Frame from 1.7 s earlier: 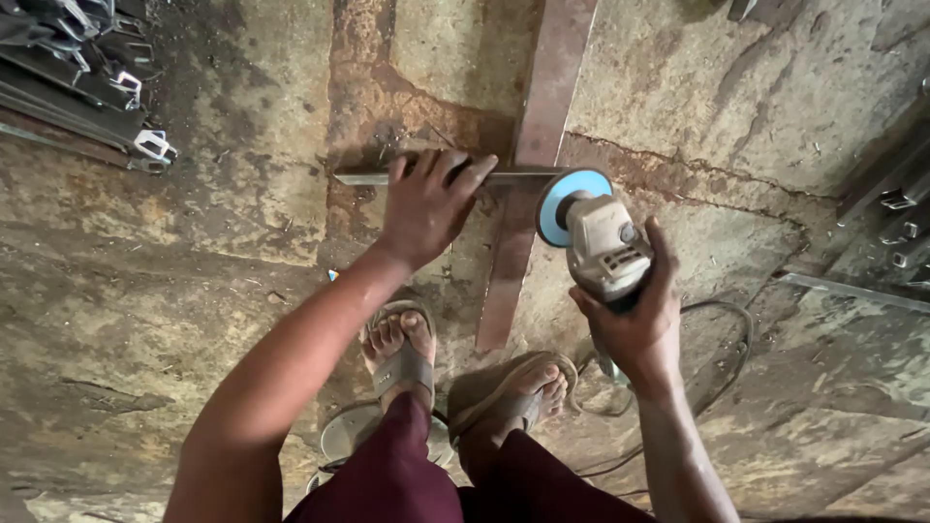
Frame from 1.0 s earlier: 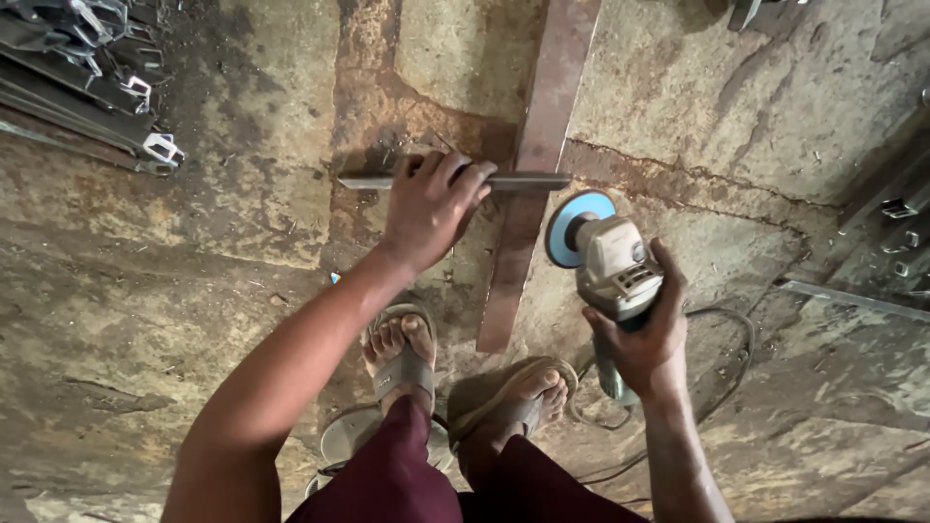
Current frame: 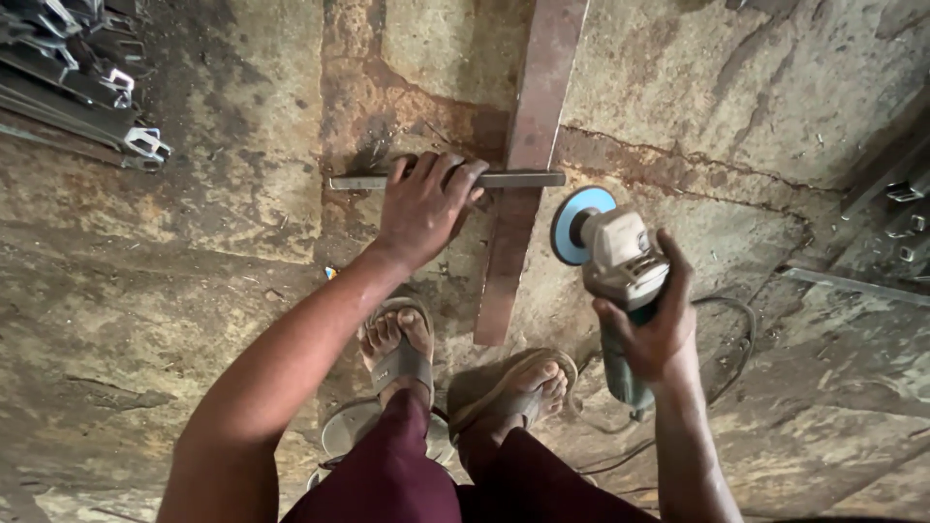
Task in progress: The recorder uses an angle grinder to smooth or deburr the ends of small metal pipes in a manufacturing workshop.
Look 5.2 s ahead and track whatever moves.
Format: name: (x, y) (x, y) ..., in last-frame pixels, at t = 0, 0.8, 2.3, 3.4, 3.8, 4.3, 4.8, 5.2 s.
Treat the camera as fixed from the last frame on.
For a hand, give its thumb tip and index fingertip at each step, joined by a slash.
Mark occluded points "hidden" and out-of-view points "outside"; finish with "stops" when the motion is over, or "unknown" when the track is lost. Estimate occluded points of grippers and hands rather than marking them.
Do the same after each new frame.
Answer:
angle grinder with blue disc: (622, 273) (630, 258) (623, 285) (632, 258) (631, 258) (612, 256) (618, 250) (636, 257)
left hand: (479, 193)/(480, 160) (454, 194)/(476, 164) (481, 199)/(482, 167) (479, 196)/(484, 164) (483, 199)/(484, 165) (470, 185)/(481, 162) (483, 174)/(468, 167) (485, 176)/(468, 168)
right hand: (598, 303)/(671, 237) (638, 262)/(662, 190) (622, 293)/(660, 228) (613, 269)/(683, 203) (623, 261)/(677, 201) (585, 287)/(670, 208) (591, 279)/(673, 205) (613, 276)/(692, 222)

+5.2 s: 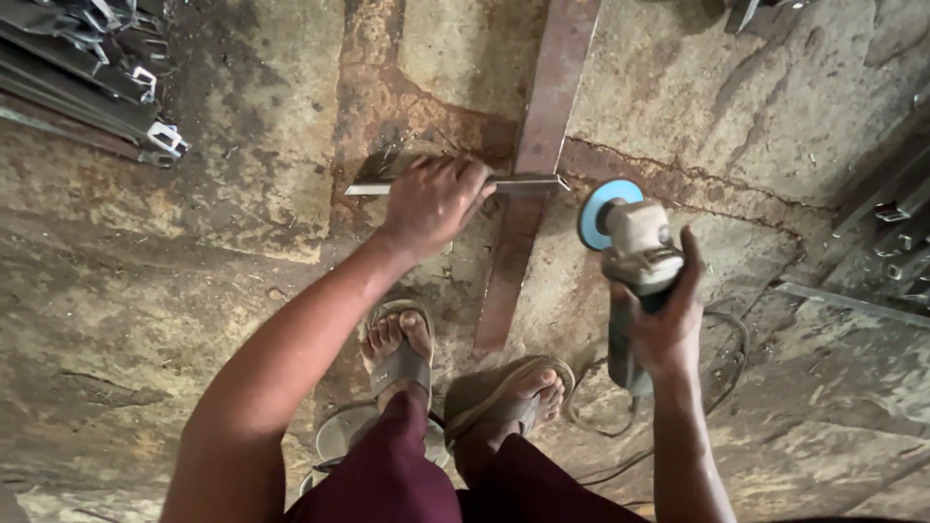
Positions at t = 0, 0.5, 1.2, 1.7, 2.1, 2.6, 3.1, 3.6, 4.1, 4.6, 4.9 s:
angle grinder with blue disc: (638, 264) (650, 287) (679, 303) (721, 330) (733, 334) (692, 307) (685, 302) (684, 312) (668, 306) (628, 271) (624, 288)
gray square metal pipe: (456, 185) (465, 167) (489, 95) (540, 133) outside hidden hidden hidden hidden hidden hidden
rusty square metal pipe: (67, 128) (67, 128) (67, 128) (67, 128) (67, 128) (67, 128) outside (255, 238) (492, 218) (502, 210) (498, 203)
left hand: (493, 183)/(476, 177) (497, 175)/(505, 151) (497, 99)/(497, 83) (542, 108)/(543, 86) outside (321, 174)/(317, 167) (170, 143)/(136, 81) (357, 199)/(348, 172) (513, 199)/(518, 171) (505, 207)/(511, 178) (509, 206)/(511, 180)
right hand: (616, 283)/(691, 231) (647, 308)/(694, 245) (670, 317)/(732, 256) (716, 336)/(783, 280) (728, 338)/(800, 291) (691, 321)/(741, 275) (684, 311)/(731, 267) (680, 318)/(730, 261) (655, 322)/(717, 267) (600, 303)/(686, 231) (599, 324)/(676, 252)

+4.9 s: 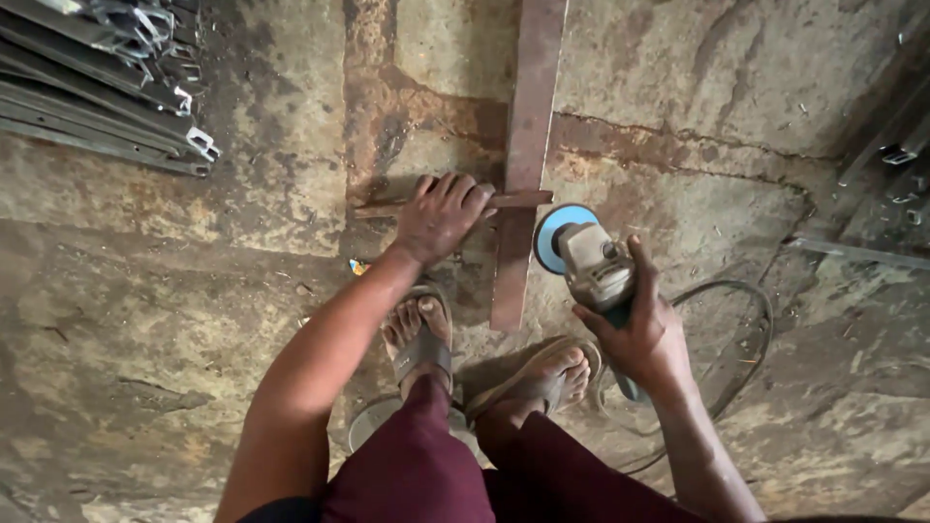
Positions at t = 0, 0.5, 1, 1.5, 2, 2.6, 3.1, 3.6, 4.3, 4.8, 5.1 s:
angle grinder with blue disc: (596, 279) (585, 276) (581, 280) (591, 309) (580, 259) (616, 273) (624, 213) (622, 243) (601, 252) (606, 250) (598, 239)
rusty square metal pipe: (453, 205) (449, 207) (442, 211) (444, 211) (438, 216) (442, 214) (453, 135) (438, 146) (439, 156) (443, 162) (439, 153)
left hand: (486, 214)/(485, 190) (485, 216)/(485, 189) (487, 217)/(483, 191) (488, 224)/(484, 199) (487, 233)/(484, 203) (480, 233)/(480, 203) (481, 167)/(489, 140) (487, 176)/(490, 143) (473, 186)/(473, 155) (478, 186)/(476, 160) (472, 186)/(485, 156)
right hand: (577, 316)/(640, 240) (566, 315)/(633, 236) (562, 319)/(623, 242) (571, 339)/(629, 267) (566, 304)/(622, 215) (600, 306)/(659, 222) (605, 233)/(659, 159) (608, 257)/(651, 189) (603, 251)/(620, 202) (589, 264)/(634, 198) (574, 266)/(635, 192)

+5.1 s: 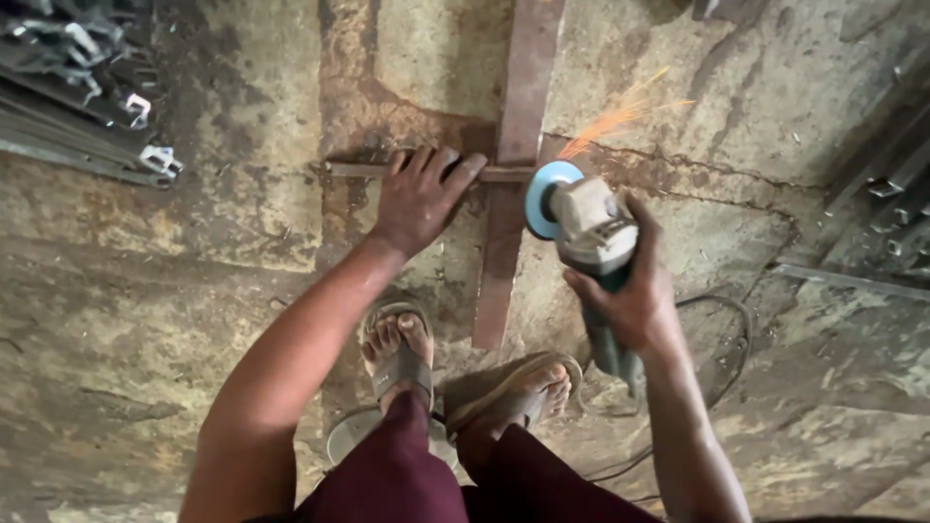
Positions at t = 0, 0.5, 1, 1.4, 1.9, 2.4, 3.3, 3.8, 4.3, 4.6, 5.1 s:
angle grinder with blue disc: (596, 250) (578, 238) (586, 276) (574, 256) (570, 265) (565, 301) (621, 309) (620, 293) (577, 266) (588, 256) (593, 252)
rusty square metal pipe: (433, 171) (430, 169) (426, 173) (429, 177) (430, 182) (432, 180) (411, 192) (447, 173) (451, 180) (450, 181) (455, 169)
left hand: (465, 188)/(479, 156) (469, 187)/(479, 155) (472, 188)/(479, 152) (453, 185)/(482, 160) (451, 192)/(478, 163) (469, 196)/(469, 165) (431, 209)/(424, 188) (472, 187)/(481, 156) (461, 192)/(471, 159) (459, 191)/(473, 158) (486, 172)/(469, 159)
right hand: (570, 277)/(636, 202) (555, 278)/(626, 197) (564, 309)/(628, 243) (550, 286)/(617, 223) (542, 300)/(614, 234) (545, 331)/(596, 259) (603, 329)/(657, 266) (596, 317)/(652, 250) (557, 295)/(623, 231) (561, 286)/(634, 223) (566, 284)/(637, 216)

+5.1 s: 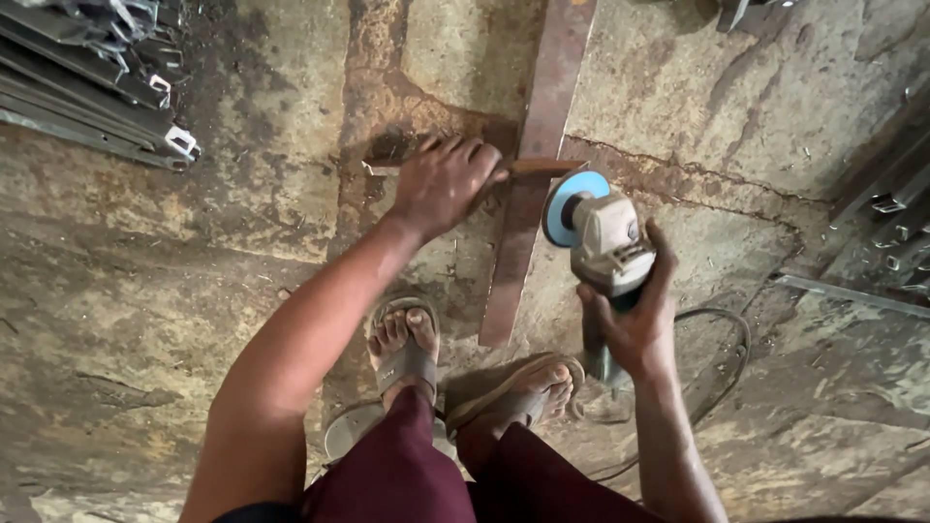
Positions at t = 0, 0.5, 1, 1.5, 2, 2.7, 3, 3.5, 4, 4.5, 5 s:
angle grinder with blue disc: (610, 259) (626, 266) (637, 243) (648, 228) (649, 244) (626, 229) (597, 268) (603, 233) (621, 247) (635, 248) (625, 250)
rusty square metal pipe: (475, 167) (480, 167) (472, 164) (479, 156) (473, 149) (468, 150) (467, 149) (460, 155) (469, 154) stops
left hand: (506, 172)/(489, 158) (506, 171)/(497, 150) (503, 170)/(490, 156) (501, 161)/(498, 145) (503, 152)/(496, 135) (493, 154)/(489, 134) (496, 157)/(487, 135) (491, 150)/(480, 139) (501, 150)/(491, 140) stops
right hand: (581, 289)/(657, 225) (596, 295)/(676, 234) (611, 280)/(690, 196) (617, 264)/(698, 181) (622, 268)/(700, 203) (594, 259)/(678, 192) (576, 286)/(638, 227) (573, 252)/(653, 195) (617, 263)/(664, 202) (626, 260)/(671, 195) (608, 264)/(666, 195)

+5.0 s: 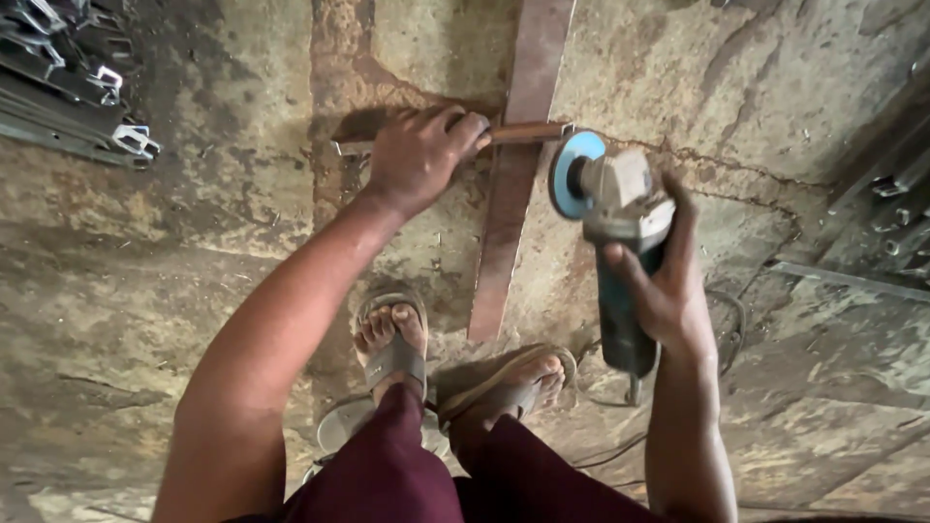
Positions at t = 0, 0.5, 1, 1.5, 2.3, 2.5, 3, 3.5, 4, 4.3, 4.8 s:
angle grinder with blue disc: (626, 237) (644, 224) (615, 269) (619, 184) (607, 242) (635, 316) (682, 355) (717, 363) (704, 327) (690, 341) (679, 349)
rusty square metal pipe: (453, 138) (454, 137) (441, 128) (432, 121) (446, 118) (450, 117) (569, 77) hidden hidden hidden hidden
gray square metal pipe: (73, 147) (73, 147) (73, 147) (73, 147) (73, 147) (73, 147) (73, 147) (73, 147) (73, 147) (73, 147) (26, 203)
left hand: (486, 135)/(476, 123) (489, 133)/(476, 121) (487, 133)/(479, 117) (470, 102)/(453, 108) (485, 100)/(462, 107) (485, 124)/(477, 97) (568, 87)/(579, 56) (542, 97)/(542, 49) (178, 175)/(154, 160) (148, 170)/(121, 141) (137, 198)/(112, 157)
right hand: (608, 253)/(669, 175) (645, 218)/(689, 152) (611, 278)/(647, 209) (612, 209)/(675, 138) (593, 255)/(669, 193) (623, 340)/(687, 264) (670, 369)/(743, 303) (704, 382)/(789, 320) (686, 357)/(771, 296) (673, 370)/(749, 321) (664, 374)/(739, 310)

